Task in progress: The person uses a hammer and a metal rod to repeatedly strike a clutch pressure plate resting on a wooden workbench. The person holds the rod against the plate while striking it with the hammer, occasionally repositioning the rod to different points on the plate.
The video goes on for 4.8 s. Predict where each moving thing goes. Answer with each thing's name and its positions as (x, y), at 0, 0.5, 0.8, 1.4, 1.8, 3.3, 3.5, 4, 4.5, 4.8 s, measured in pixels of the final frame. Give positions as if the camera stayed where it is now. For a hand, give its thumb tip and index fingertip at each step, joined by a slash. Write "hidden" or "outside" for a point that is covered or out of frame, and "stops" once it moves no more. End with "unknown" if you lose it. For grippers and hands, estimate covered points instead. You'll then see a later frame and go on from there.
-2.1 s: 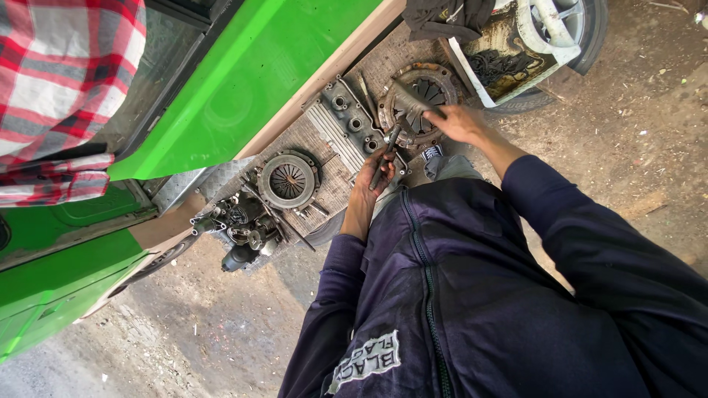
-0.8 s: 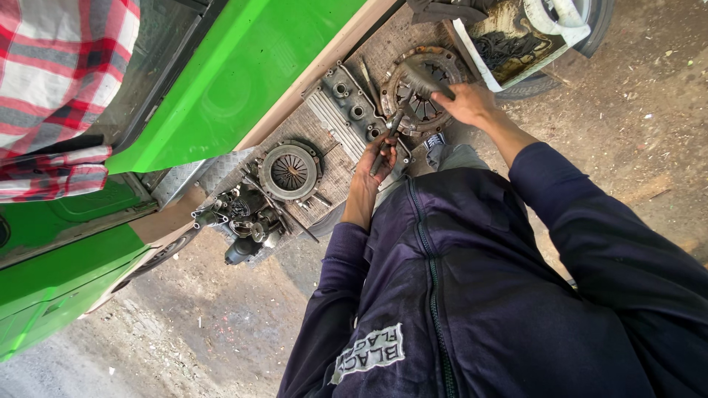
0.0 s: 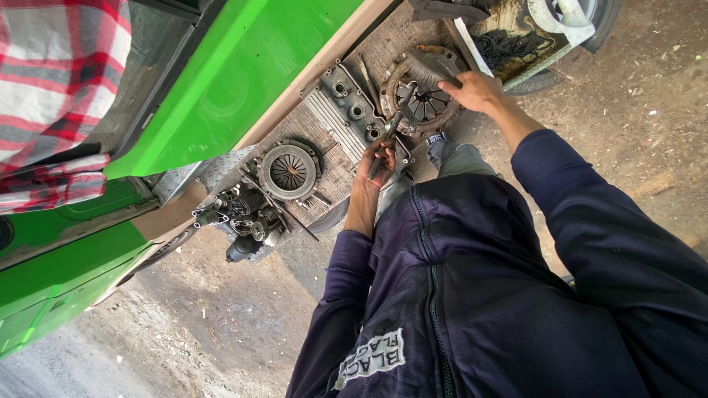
wire brush: (435, 69) (420, 84) (431, 84) (435, 77) (444, 66) (425, 87) (434, 65) (428, 70) (445, 64) (448, 58)
metal rod with shift fork: (389, 135) (389, 137) (393, 129) stops
left hand: (381, 136)/(391, 136) (385, 132)/(392, 137) (387, 134)/(391, 140) (389, 145)/(376, 134) (382, 144)/(376, 134) (387, 142)/(378, 137) (387, 145)/(380, 145) (390, 148)/(378, 136) (389, 149)/(377, 146) (391, 144)/(378, 152)

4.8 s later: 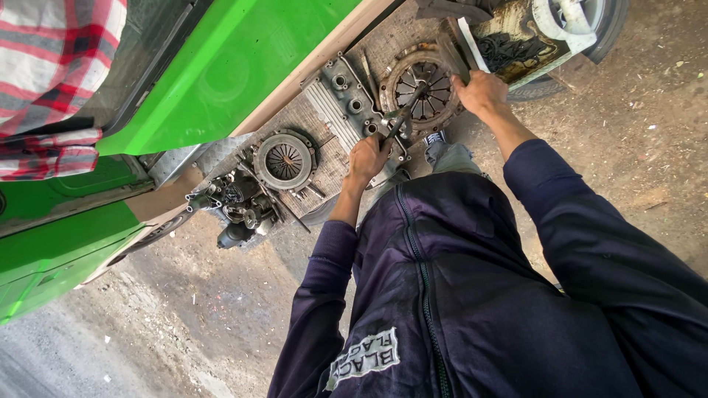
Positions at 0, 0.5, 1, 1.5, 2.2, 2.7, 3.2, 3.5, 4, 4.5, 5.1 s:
wire brush: (454, 59) (426, 93) (438, 76) (465, 58) (463, 85) (458, 87) (448, 94) (454, 86) (419, 70) (424, 71) (436, 81)
metal rod with shift fork: (397, 123) (394, 133) (388, 137) (387, 136) (389, 108) (381, 91) (402, 104) (406, 111) (401, 118) (401, 122) (404, 125)
left hand: (391, 142)/(378, 149) (390, 135)/(397, 147) (380, 134)/(392, 139) (380, 132)/(394, 137) (381, 119)/(383, 131) (367, 113)/(360, 117) (378, 131)/(380, 132) (381, 140)/(381, 143) (390, 145)/(382, 149) (396, 142)/(389, 149) (400, 138)/(397, 150)
right hand: (443, 88)/(455, 95) (437, 103)/(448, 101) (439, 99)/(447, 99) (458, 86)/(464, 96) (462, 105)/(470, 125) (456, 104)/(463, 126) (449, 110)/(459, 127) (451, 104)/(461, 124) (424, 87)/(443, 88) (431, 92)/(452, 90) (439, 105)/(454, 110)

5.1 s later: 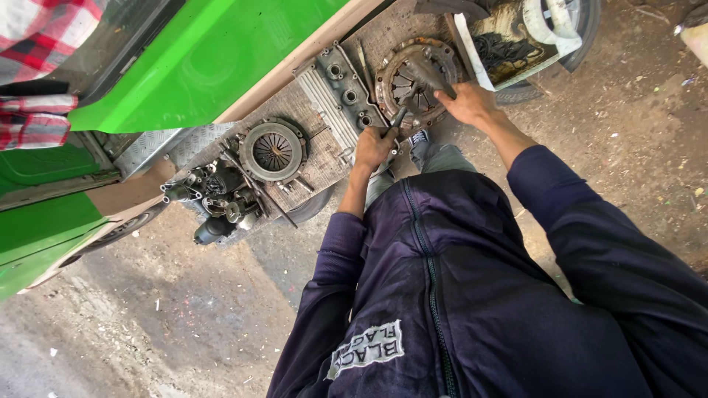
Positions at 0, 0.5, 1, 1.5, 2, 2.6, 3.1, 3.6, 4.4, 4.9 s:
wire brush: (430, 76) (427, 84) (418, 101) (430, 88) (429, 102) (429, 85) (420, 96) (403, 97) (432, 94) (437, 90)
metal rod with shift fork: (398, 117) (390, 126) (388, 138) (389, 133) (391, 129) (402, 120) (403, 120) (397, 120) (402, 129) (401, 121)
left hand: (394, 130)/(390, 142) (391, 125)/(397, 131) (391, 125)/(399, 129) (392, 123)/(400, 130) (393, 118)/(405, 122) (402, 127)/(400, 134) (402, 132)/(390, 133) (391, 128)/(392, 131) (403, 120)/(412, 128) (401, 110)/(416, 112)
right hand: (432, 99)/(446, 106) (432, 104)/(442, 115) (429, 115)/(441, 124) (433, 113)/(444, 126) (434, 124)/(446, 137) (443, 99)/(459, 100) (435, 107)/(451, 106) (417, 105)/(443, 106) (443, 113)/(453, 130) (446, 113)/(453, 130)

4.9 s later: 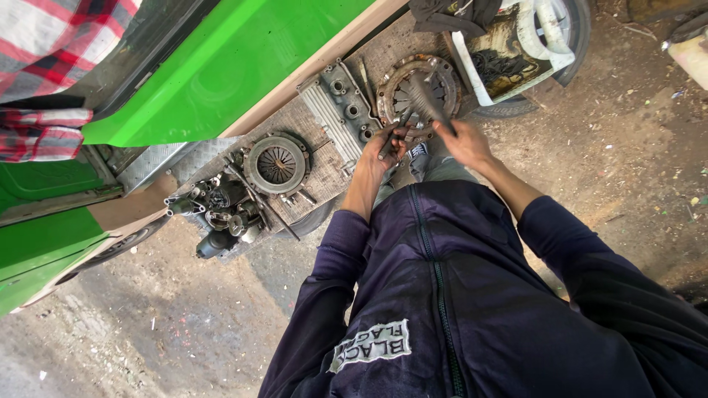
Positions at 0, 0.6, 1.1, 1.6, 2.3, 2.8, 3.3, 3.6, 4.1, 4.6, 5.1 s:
wire brush: (428, 102) (439, 107) (443, 99) (454, 105) (441, 82) (450, 78) (438, 95) (433, 92) (440, 94) (428, 108) (409, 130)
metal rod with shift fork: (395, 133) (400, 109) (409, 102) (408, 70) (428, 33) (428, 25) (434, 21) (435, 16) (429, 19) (434, 25) (443, 33)
left hand: (395, 122)/(409, 123) (398, 102)/(408, 106) (415, 96)/(421, 105) (418, 80)/(419, 48) (432, 42)/(419, 35) (436, 35)/(415, 32) (436, 30)/(419, 29) (441, 24)/(422, 25) (432, 21)/(421, 9) (437, 33)/(420, 13) (440, 28)/(432, 16)
right hand: (438, 123)/(446, 139) (448, 128)/(454, 146) (447, 123)/(451, 145) (454, 126)/(460, 143) (454, 103)/(474, 97) (464, 99)/(483, 87) (448, 109)/(466, 105) (432, 113)/(450, 111) (446, 112)/(461, 102) (430, 118)/(444, 118) (411, 131)/(423, 128)

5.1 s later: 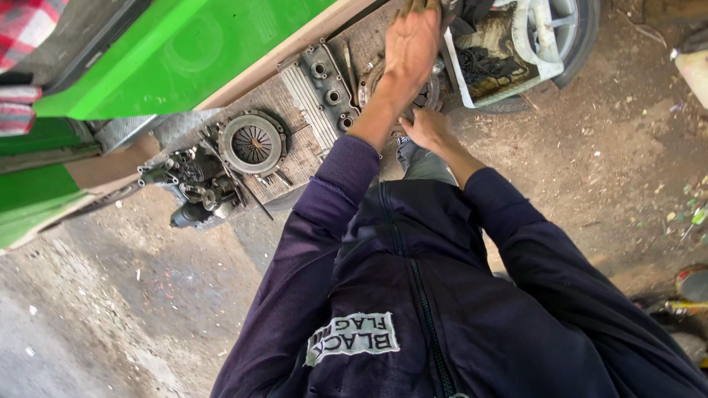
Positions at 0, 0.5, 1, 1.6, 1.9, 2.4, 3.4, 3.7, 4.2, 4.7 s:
wire brush: (405, 114) (332, 90) (280, 56) (269, 111) stops
metal rod with shift fork: (447, 15) (431, 27) (344, 5) outside outside outside (333, 47) (329, 44) (324, 44) (322, 49)
thin flat metal scraper: (350, 64) (350, 64) (350, 64) (350, 55) (348, 57) (363, 71) (400, 104) (391, 101) (375, 87) (378, 85)
left hand: (444, 9)/outside (422, 37)/(416, 11) outside outside outside outside (342, 43)/(329, 25) (333, 36)/(313, 20) (319, 23)/outside (319, 34)/(290, 11)
right hand: (406, 117)/(419, 115) (355, 104)/(367, 97) (340, 109)/(346, 99) (344, 62)/(353, 47) (344, 63)/(351, 55) (332, 62)/(336, 49) (385, 127)/(392, 116) (383, 128)/(394, 116) (379, 107)/(383, 103) (373, 102)/(383, 92)

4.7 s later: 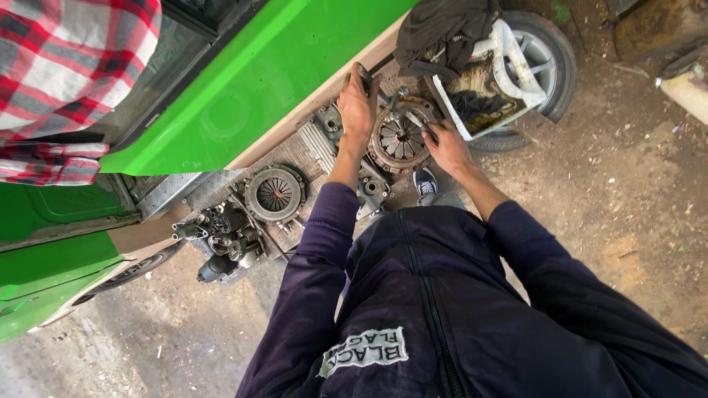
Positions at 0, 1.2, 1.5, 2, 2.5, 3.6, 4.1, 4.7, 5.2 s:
metal rod with shift fork: (378, 90) (392, 86) (389, 89) (394, 86) (397, 90) (395, 86) stops
thin flat metal scraper: (417, 122) (402, 119) (399, 126) (408, 124) (410, 118) (427, 99) (422, 112) (425, 104) (423, 109)
left hand: (376, 78)/(352, 62) (393, 74)/(371, 55) (387, 73)/(368, 54) (393, 76)/(377, 63) (393, 79)/(384, 69) (391, 77)/(376, 61) (384, 70)/(361, 56) (381, 68)/(358, 50) (381, 71)/(357, 59)
right hand: (421, 132)/(427, 124) (406, 145)/(407, 129) (408, 147)/(409, 134) (417, 144)/(419, 135) (425, 129)/(425, 121) (441, 110)/(443, 106) (424, 128)/(423, 123) stops

